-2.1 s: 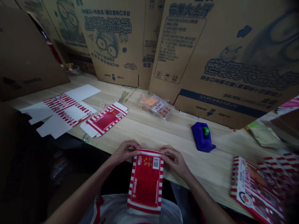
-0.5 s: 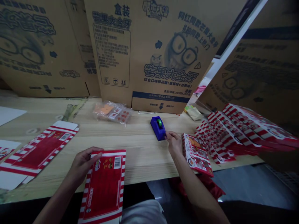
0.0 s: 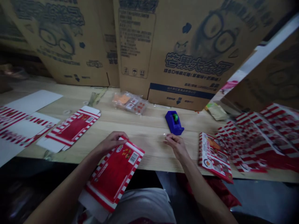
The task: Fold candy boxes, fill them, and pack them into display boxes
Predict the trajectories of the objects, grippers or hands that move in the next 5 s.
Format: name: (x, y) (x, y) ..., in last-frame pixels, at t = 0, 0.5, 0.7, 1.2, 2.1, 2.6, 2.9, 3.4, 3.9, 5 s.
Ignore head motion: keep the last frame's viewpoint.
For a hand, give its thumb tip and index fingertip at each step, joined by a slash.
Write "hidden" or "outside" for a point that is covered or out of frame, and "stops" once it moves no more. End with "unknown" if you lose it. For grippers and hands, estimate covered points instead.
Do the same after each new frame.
red and white striped candy box: (114, 175) (97, 171) (97, 148) (104, 149) (112, 153) (117, 150) (121, 167) (120, 184) (116, 185) (127, 181)
clear wrapped candy tray: (129, 102) (129, 102) (129, 102) (129, 107) (151, 151) hidden hidden hidden hidden hidden
left hand: (128, 142)/(127, 142) (123, 149)/(125, 149) (99, 134)/(99, 133) (107, 178)/(122, 142) (125, 166)/(125, 137) (133, 158)/(124, 134) (126, 154)/(120, 138) (125, 161)/(125, 157) (122, 157)/(121, 158) (122, 154)/(123, 156)
right hand: (166, 137)/(165, 140) (126, 156)/(129, 153) (117, 124)/(121, 125) (132, 95)/(130, 96) (148, 136)/(145, 134) unknown

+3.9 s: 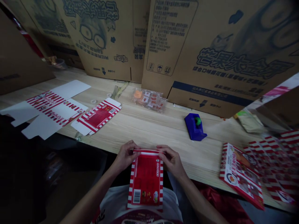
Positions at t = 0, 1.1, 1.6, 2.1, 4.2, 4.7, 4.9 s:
red and white striped candy box: (147, 179) (148, 177) (155, 177) (154, 182) (250, 171) (249, 168) (249, 168)
red and white striped candy box: (98, 116) (98, 116) (98, 116) (98, 116) (102, 117) (120, 121) (136, 132)
left hand: (141, 152)/(140, 152) (141, 148)/(141, 150) (146, 149)/(146, 150) (147, 152)/(144, 152) (111, 116)/(102, 111) (123, 134)/(113, 107) (135, 144)/(123, 119)
right hand: (159, 152)/(157, 152) (180, 143)/(177, 139) (198, 128)/(197, 132) (200, 139)/(197, 141) (251, 193)/(250, 183) (138, 135)/(139, 120) (140, 138)/(140, 129)

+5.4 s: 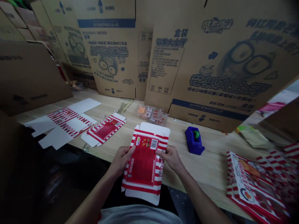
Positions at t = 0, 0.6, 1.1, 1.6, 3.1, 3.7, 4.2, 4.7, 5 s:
red and white striped candy box: (146, 162) (150, 183) (150, 183) (149, 188) (145, 171) (137, 180) (133, 165) (133, 147) (135, 147)
left hand: (138, 147)/(138, 155) (142, 160)/(143, 149) (143, 155)/(142, 153) (145, 159)/(146, 158) (142, 143)/(140, 140) (154, 156)/(153, 155) (145, 155)/(146, 156) (118, 153)/(115, 143) (135, 160)/(142, 141)
right hand: (156, 152)/(155, 151) (164, 158)/(161, 153) (163, 157)/(160, 155) (160, 162)/(160, 161) unknown

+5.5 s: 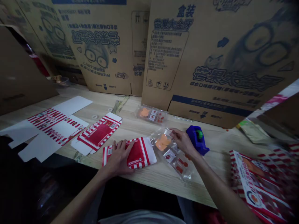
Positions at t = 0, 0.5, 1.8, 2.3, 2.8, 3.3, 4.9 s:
red and white striped candy box: (128, 154) (136, 166) (154, 218) outside (150, 223) (157, 216) (175, 223)
left hand: (132, 168)/(133, 141) (138, 178)/(142, 148) (145, 175)/(144, 176) (141, 174)/(142, 177) (142, 172)/(140, 174) (146, 172)/(149, 171) (155, 173)/(151, 171)
right hand: (171, 134)/(168, 130) (158, 152)/(153, 150) (165, 173)/(164, 178) (164, 173)/(161, 175) (160, 170)/(163, 173) (163, 167)/(167, 172) unknown

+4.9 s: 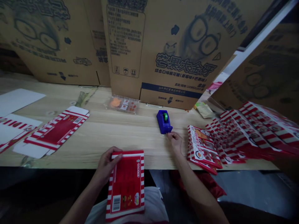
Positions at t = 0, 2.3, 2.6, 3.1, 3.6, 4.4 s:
red and white striped candy box: (126, 184) (209, 144) stops
red and white striped candy box: (57, 131) (62, 122) (98, 139) (113, 151) (120, 143) (113, 160)
left hand: (123, 155)/(121, 155) (71, 129)/(56, 115) (96, 156)/(90, 129) (106, 174)/(105, 143) (115, 165)/(102, 138) (112, 156)/(106, 143)

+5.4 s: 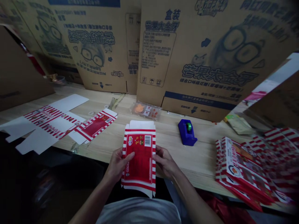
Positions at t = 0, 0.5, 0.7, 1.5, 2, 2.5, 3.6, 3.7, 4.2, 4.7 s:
red and white striped candy box: (139, 159) (141, 158) (144, 154) (144, 175) (144, 176) (145, 180) (147, 180) (147, 180) (134, 169) (126, 174)
left hand: (135, 154)/(136, 150) (134, 154)/(136, 150) (135, 158)/(139, 161) (134, 155)/(133, 143) (135, 147)/(136, 143) (137, 151)/(138, 153) (140, 155)/(139, 153) (141, 153)/(140, 149) (135, 140)/(134, 138) (137, 141)/(136, 143)
right hand: (151, 157)/(146, 148) (152, 153)/(149, 152) (153, 144)/(151, 145) (154, 149)/(153, 142) (153, 147)/(151, 143) (153, 149)/(151, 152) (163, 152)/(161, 152) (191, 137)/(190, 136) (194, 137)/(194, 138) (193, 145)/(193, 148)

